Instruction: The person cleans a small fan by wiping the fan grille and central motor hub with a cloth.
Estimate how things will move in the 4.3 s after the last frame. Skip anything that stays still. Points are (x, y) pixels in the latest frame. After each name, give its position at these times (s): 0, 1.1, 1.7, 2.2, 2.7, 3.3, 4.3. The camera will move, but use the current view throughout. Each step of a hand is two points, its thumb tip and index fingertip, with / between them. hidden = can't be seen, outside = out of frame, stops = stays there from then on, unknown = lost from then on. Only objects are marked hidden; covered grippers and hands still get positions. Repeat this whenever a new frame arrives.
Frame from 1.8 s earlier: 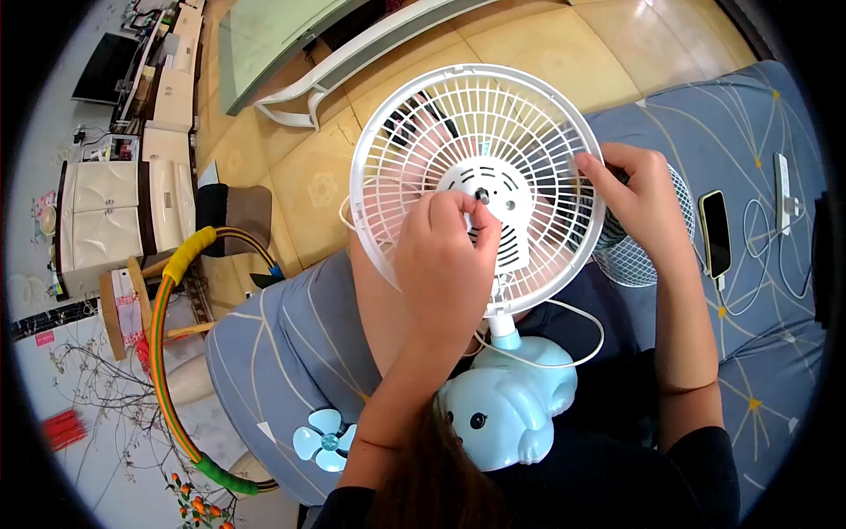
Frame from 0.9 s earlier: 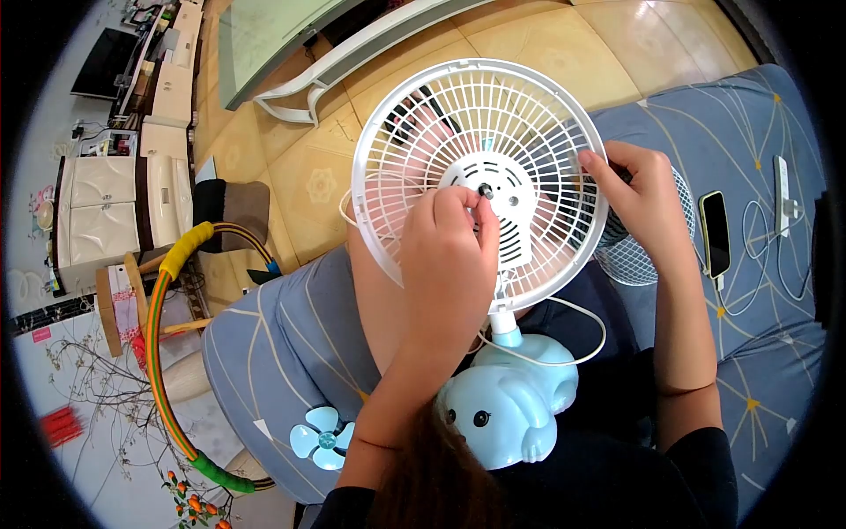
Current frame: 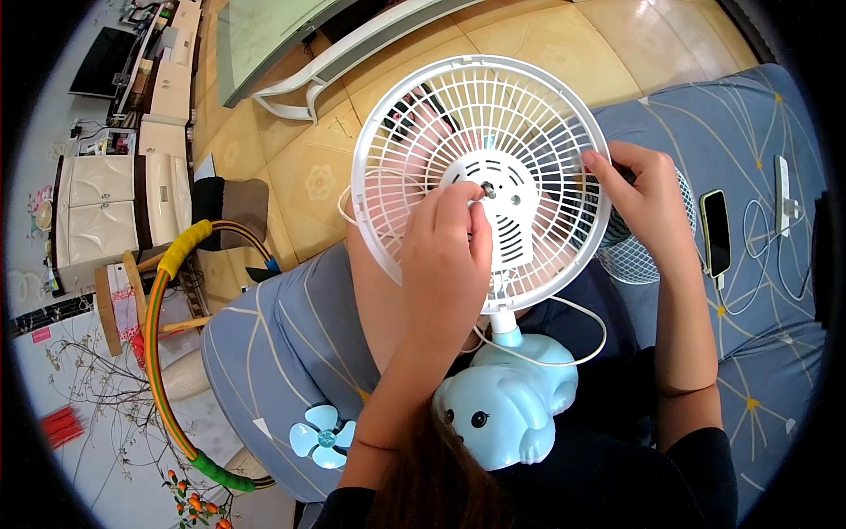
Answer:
small white fan with blue animal-shaped base: (506, 221) (512, 222) (509, 221) (509, 221) (514, 219) (536, 211) (518, 216)
green striped cloth: (617, 222) (617, 225) (615, 225) (614, 225) (618, 225) (642, 226) (635, 219)
left hand: (478, 212)/(473, 194) (483, 202)/(477, 189) (477, 202)/(473, 193) (477, 202)/(470, 194) (483, 207)/(477, 199) (522, 222)/(483, 161) (515, 229)/(463, 167)
right hand: (584, 154)/(592, 169) (585, 157)/(592, 168) (583, 155)/(594, 174) (583, 156)/(590, 167) (586, 161)/(598, 171) (612, 160)/(620, 176) (596, 161)/(583, 177)

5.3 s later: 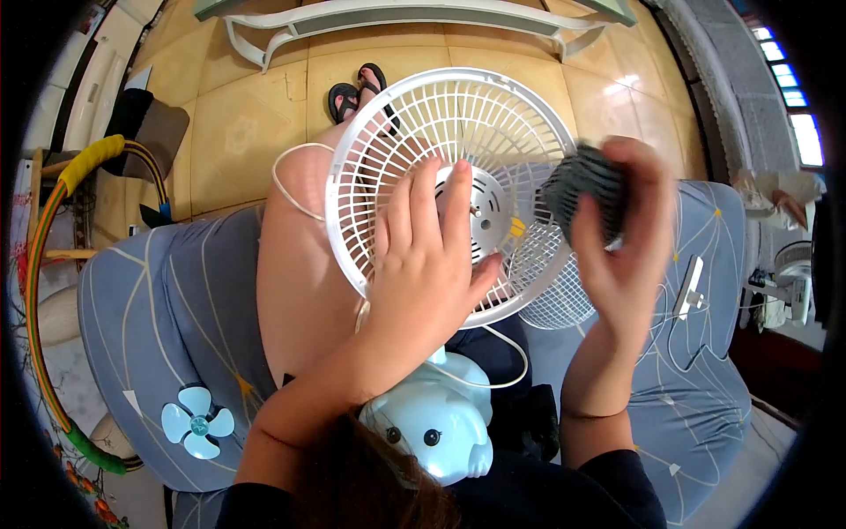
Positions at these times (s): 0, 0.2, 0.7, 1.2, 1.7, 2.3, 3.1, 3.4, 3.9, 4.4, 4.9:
small white fan with blue animal-shaped base: (484, 238) (478, 235) (467, 228) (463, 230) (472, 226) (473, 230) stops
green striped cloth: (583, 193) (526, 185) (558, 200) (563, 199) stops
left hand: (486, 258)/(463, 170) (473, 256)/(457, 165) (471, 257)/(450, 169) (460, 254)/(451, 171) (456, 235)/(452, 212) (455, 235)/(451, 212) (456, 240)/(454, 211) (455, 238)/(455, 207) (459, 232)/(459, 203) (458, 221)/(458, 203) (460, 218)/(454, 204)
right hand: (584, 201)/(601, 150) (520, 196)/(523, 150) (493, 257)/(489, 223) (488, 256)/(487, 233) (498, 234)/(500, 202) stops

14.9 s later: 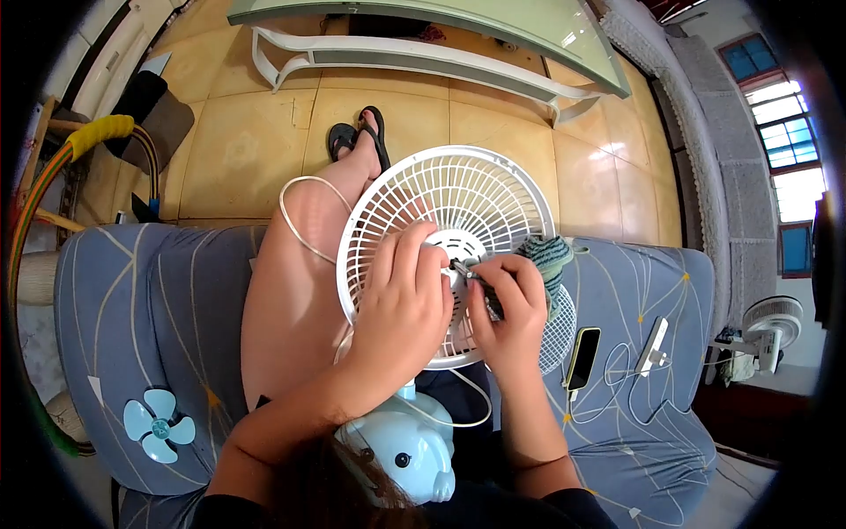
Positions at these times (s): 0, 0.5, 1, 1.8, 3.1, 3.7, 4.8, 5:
left hand: (439, 280)/(437, 260) (436, 280)/(440, 251) (436, 285)/(441, 248) (431, 283)/(442, 251) (426, 283)/(437, 250) (422, 284)/(433, 239) stops
right hand: (470, 286)/(479, 273) (466, 302)/(471, 286) (471, 302)/(477, 288) (471, 305)/(476, 288) (469, 303)/(474, 286) (469, 306)/(473, 291) (458, 324)/(459, 304) (467, 306)/(470, 287)

